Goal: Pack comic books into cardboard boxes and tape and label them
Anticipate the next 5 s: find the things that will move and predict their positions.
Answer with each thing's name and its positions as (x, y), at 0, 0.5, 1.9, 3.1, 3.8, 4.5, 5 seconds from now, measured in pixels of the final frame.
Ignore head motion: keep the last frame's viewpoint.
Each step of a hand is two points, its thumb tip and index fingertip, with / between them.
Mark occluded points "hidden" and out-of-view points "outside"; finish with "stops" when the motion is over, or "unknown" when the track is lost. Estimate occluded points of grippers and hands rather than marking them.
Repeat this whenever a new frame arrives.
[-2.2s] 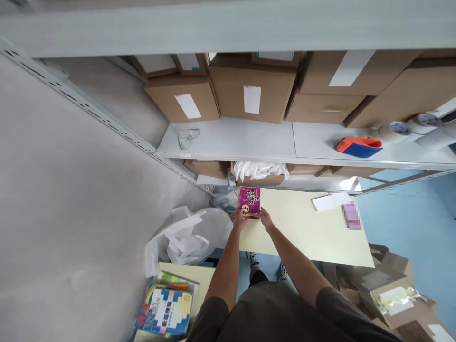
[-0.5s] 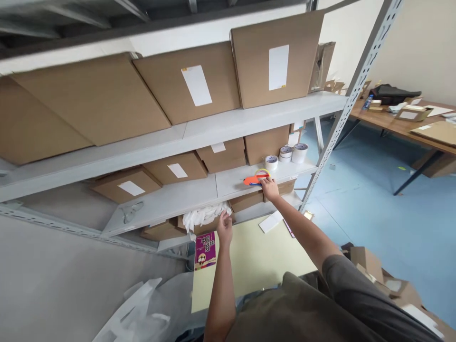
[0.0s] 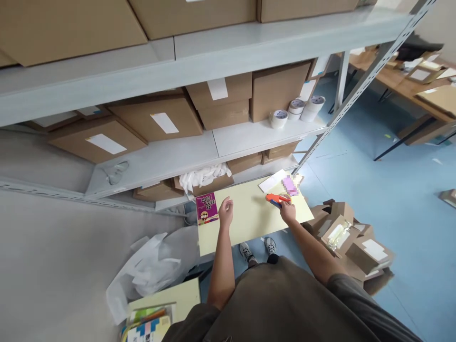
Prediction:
orange and blue tape dispenser: (278, 199) hidden hidden (286, 212) (286, 212) (284, 211) (289, 209)
white foam wrapping sheet: (135, 266) (135, 266) (134, 280) (223, 214) (239, 216) (246, 218) (246, 218)

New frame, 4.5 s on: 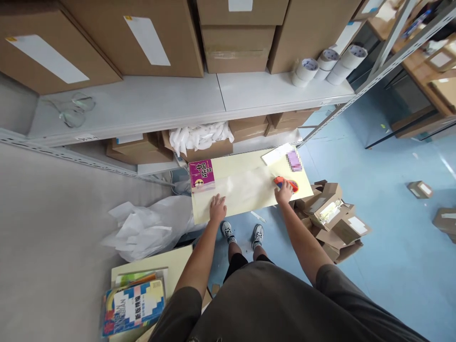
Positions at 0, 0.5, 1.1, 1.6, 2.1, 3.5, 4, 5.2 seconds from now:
magenta comic book: (202, 175) (202, 175) (202, 175) (200, 177) (173, 180) (212, 194) (226, 188) (227, 193)
left hand: (225, 206)/(225, 197) (233, 206)/(233, 195) (209, 201)/(205, 193) (194, 190)/(196, 187) (176, 192)/(174, 188) (209, 206)/(208, 205) (236, 202)/(233, 196) (224, 201)/(223, 201)
right hand: (275, 188)/(280, 180) (280, 187)/(282, 179) (241, 195)/(239, 186) (210, 185)/(209, 177) (194, 186)/(197, 175) (226, 209)/(222, 196) (240, 192)/(238, 189) (237, 195)/(237, 189)

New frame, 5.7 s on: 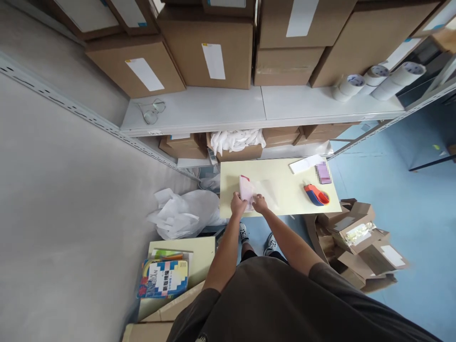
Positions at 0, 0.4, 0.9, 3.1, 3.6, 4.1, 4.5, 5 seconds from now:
magenta comic book: (247, 192) (264, 191) (262, 191) (233, 179) stops
white foam wrapping sheet: (254, 194) (264, 193) (260, 194) (235, 181) stops
brown cardboard box with white labels: (147, 333) (147, 333) (147, 333) (147, 333) outside outside outside (206, 249)
left hand: (245, 201)/(241, 195) (274, 203)/(268, 197) (254, 202)/(252, 196) outside outside outside outside outside/(174, 332)
right hand: (254, 204)/(252, 197) (277, 204)/(276, 198) (268, 198)/(266, 195) (194, 318)/(184, 309) outside outside/(201, 341) (214, 340)/(202, 326) (271, 233)/(263, 221)

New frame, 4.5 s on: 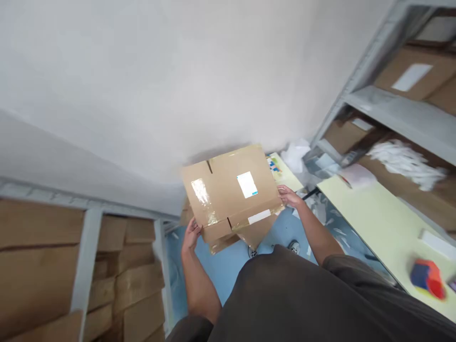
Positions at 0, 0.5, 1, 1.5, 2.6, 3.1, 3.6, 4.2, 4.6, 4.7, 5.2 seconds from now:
brown cardboard box with white labels: (232, 193) (325, 172) (373, 182) (415, 189) (428, 193) (431, 200) (431, 201) (416, 198) (415, 204) (410, 202) (390, 206)
left hand: (204, 224)/(199, 218) (288, 179)/(280, 171) (343, 166)/(336, 160) (367, 155)/(363, 164) (398, 161)/(391, 166) (409, 178)/(401, 171) (406, 175)/(400, 170) (403, 177)/(411, 164) (400, 175)/(398, 175) (395, 175)/(394, 174) (380, 183)/(379, 183)
right hand: (278, 197)/(277, 189) (372, 207)/(371, 198) (408, 225)/(406, 222) outside unknown

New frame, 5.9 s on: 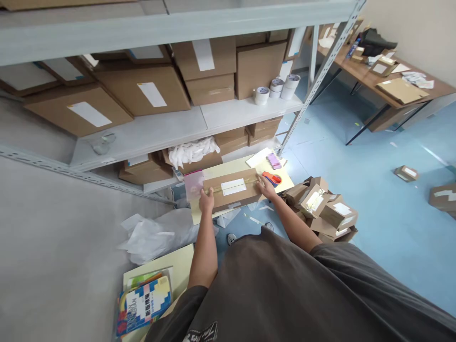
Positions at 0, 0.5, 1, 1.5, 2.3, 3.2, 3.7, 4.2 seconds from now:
orange and blue tape dispenser: (272, 179) (275, 174) (285, 169) (261, 173) (259, 176) (251, 173) (258, 173) (256, 174)
brown cardboard box with white labels: (231, 189) (236, 188) (245, 183) (248, 184) stops
right hand: (258, 181)/(258, 174) (270, 182)/(271, 179) (279, 175)/(279, 172) (259, 178)/(259, 178) (259, 178)/(260, 178) (251, 173)/(259, 175) stops

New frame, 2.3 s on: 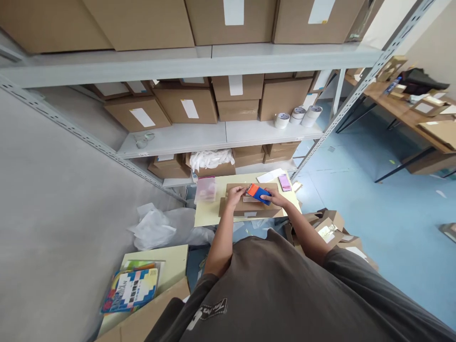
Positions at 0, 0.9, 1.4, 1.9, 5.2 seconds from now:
orange and blue tape dispenser: (259, 194) (254, 190) (261, 191) (260, 192) (292, 202)
brown cardboard box with white labels: (251, 203) (251, 203) (251, 203) (251, 203) (245, 182)
left hand: (248, 186)/(247, 191) (237, 184)/(239, 185) (217, 192)/(217, 193) unknown
right hand: (260, 196)/(263, 197) (254, 189)/(263, 194) stops

